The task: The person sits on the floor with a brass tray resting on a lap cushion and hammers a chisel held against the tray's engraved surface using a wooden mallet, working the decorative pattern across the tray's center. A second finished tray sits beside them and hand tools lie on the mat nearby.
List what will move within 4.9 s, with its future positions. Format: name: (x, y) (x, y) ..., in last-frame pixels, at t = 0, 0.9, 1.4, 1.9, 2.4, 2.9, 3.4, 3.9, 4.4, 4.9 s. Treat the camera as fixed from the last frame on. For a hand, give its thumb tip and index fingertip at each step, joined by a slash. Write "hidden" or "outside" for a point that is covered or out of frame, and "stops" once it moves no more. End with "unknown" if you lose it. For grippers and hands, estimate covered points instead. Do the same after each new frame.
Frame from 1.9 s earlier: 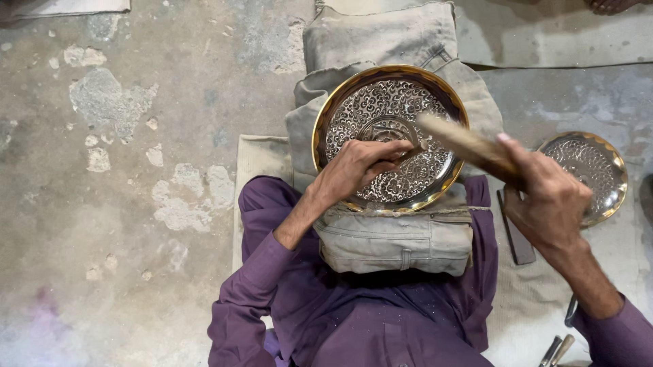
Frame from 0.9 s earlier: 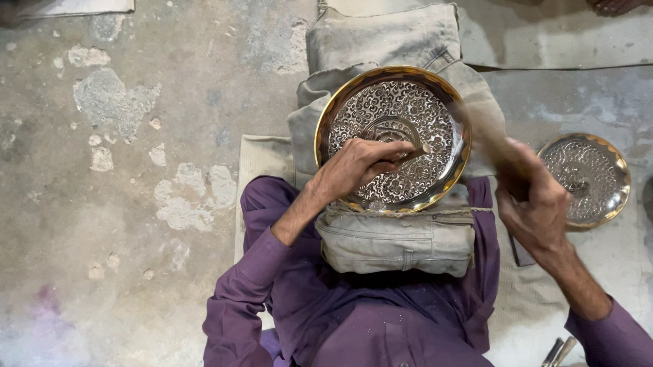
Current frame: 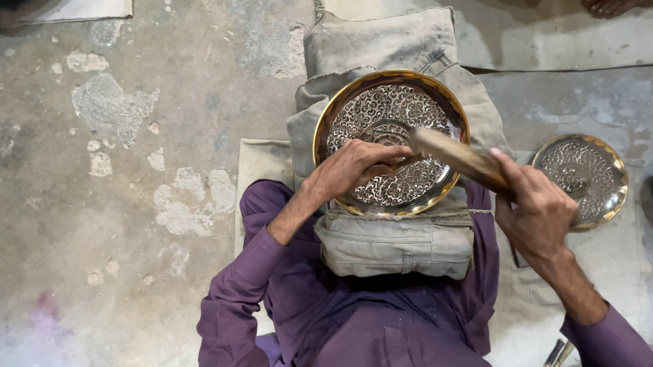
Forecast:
wooden mallet stick: (473, 165) (487, 166) (463, 170) (472, 151) (459, 62) (483, 144) (484, 124) (463, 135) (472, 138) (472, 143)
small metal chisel: (411, 159) (413, 161) (408, 163) (379, 139) (378, 135) (404, 142) (405, 143) (404, 144) (407, 145) (409, 148)
left hand: (393, 174)/(414, 149) (393, 176)/(416, 150) (390, 177)/(413, 154) (371, 155)/(377, 126) (379, 157)/(379, 124) (400, 163)/(403, 133) (398, 161)/(402, 131) (400, 162)/(404, 134) (400, 163)/(407, 136) (401, 163)/(410, 137)
right hand: (503, 183)/(502, 154) (494, 194)/(499, 160) (489, 193)/(491, 165) (457, 187)/(474, 161) (452, 101)/(472, 69) (434, 201)/(440, 192) (479, 173)/(502, 137) (499, 162)/(502, 131) stops

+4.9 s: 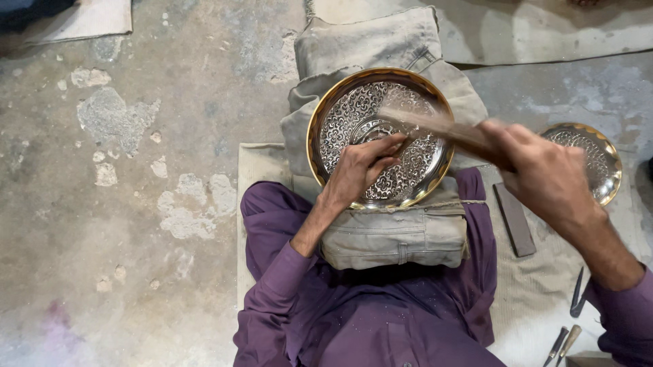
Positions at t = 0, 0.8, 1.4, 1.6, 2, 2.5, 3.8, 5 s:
wooden mallet stick: (464, 137) (465, 138) (480, 118) (484, 121) (463, 145) (464, 146) (471, 148) (463, 156)
right hand: (496, 157)/(495, 119) (495, 155)/(491, 127) (491, 163)/(491, 129) (487, 160)/(491, 130) (493, 164)/(485, 135) (492, 166)/(489, 140) (494, 170)/(499, 149) (487, 171)/(492, 155)

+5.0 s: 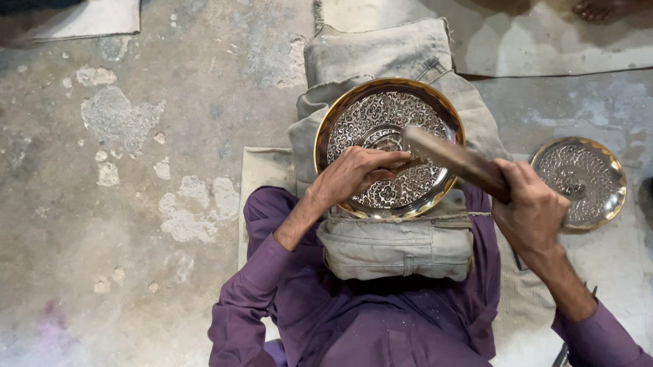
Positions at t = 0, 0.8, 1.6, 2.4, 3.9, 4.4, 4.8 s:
wooden mallet stick: (467, 166) (481, 163) (506, 159) (499, 162) (498, 174) (478, 160) (457, 118)
small metal chisel: (410, 164) (410, 165) (409, 164) (412, 167) (409, 170) (383, 141) (360, 141)
left hand: (394, 178)/(412, 154) (391, 179)/(411, 157) (391, 180)/(412, 156) (389, 180)/(410, 160) (387, 181)/(409, 163) (376, 157)/(386, 132) (360, 160)/(362, 132)
right hand: (491, 182)/(497, 167) (493, 188)/(498, 173) (489, 189)/(497, 168) (486, 188)/(493, 177) (484, 196)/(494, 180) (464, 196)/(478, 178) (454, 157)/(467, 138)

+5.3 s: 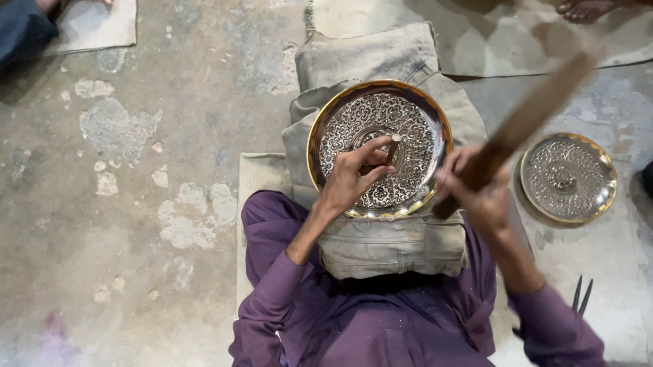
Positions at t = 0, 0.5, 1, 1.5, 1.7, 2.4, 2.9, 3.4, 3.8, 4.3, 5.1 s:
wooden mallet stick: (512, 135) (489, 115) (465, 148) (467, 147) (468, 131) (477, 134) (479, 134) (475, 140) (469, 157) stops
right hand: (441, 176)/(456, 171) (478, 178)/(496, 139) (495, 168)/(480, 136) (496, 162)/(478, 128) (502, 166)/(497, 119) (499, 171)/(502, 122) (504, 164)/(506, 120) (503, 166)/(503, 126) (507, 168)/(486, 140) (506, 171)/(484, 144) (503, 169)/(492, 141)

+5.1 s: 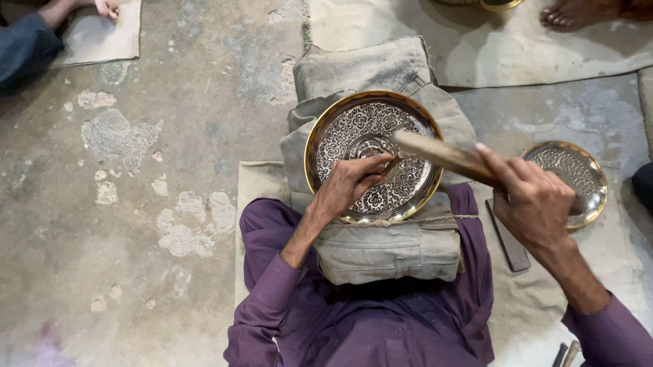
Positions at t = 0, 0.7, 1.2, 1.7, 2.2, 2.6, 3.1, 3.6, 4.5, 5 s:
wooden mallet stick: (465, 165) (460, 166) (459, 168) (459, 171) (456, 172) (487, 162) (492, 167) (491, 169) (461, 178) (465, 181)
right hand: (496, 176)/(485, 149) (494, 183)/(483, 156) (495, 186)/(481, 157) (491, 188)/(479, 162) (483, 187)/(480, 164) (480, 188)/(497, 156) (482, 188)/(496, 163) (480, 193)/(496, 167) (482, 192)/(483, 169) (483, 195)/(485, 171)

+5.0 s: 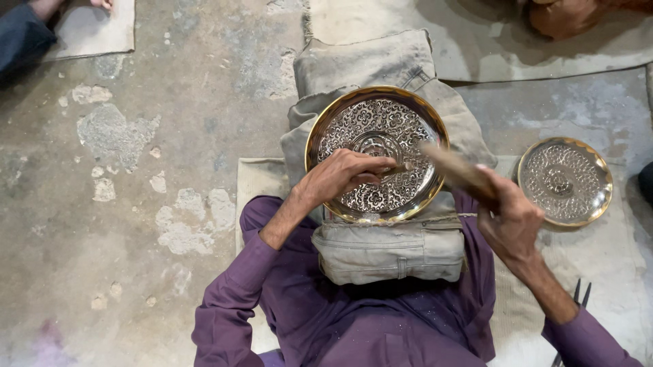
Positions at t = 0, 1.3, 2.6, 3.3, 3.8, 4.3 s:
wooden mallet stick: (467, 177) (462, 164) (463, 135) (468, 137) (476, 137) (478, 140)
small metal chisel: (398, 169) (373, 154) (395, 153) stops
left hand: (378, 184)/(398, 160) (369, 167)/(379, 143) (388, 170)/(392, 142) (387, 169)/(391, 142) (389, 170)/(396, 142) (390, 172)/(395, 145)
right hand: (485, 192)/(488, 168) (468, 191)/(476, 165) (460, 191)/(465, 162) (504, 166)/(496, 129) (507, 168)/(502, 127) (506, 170)/(500, 132)

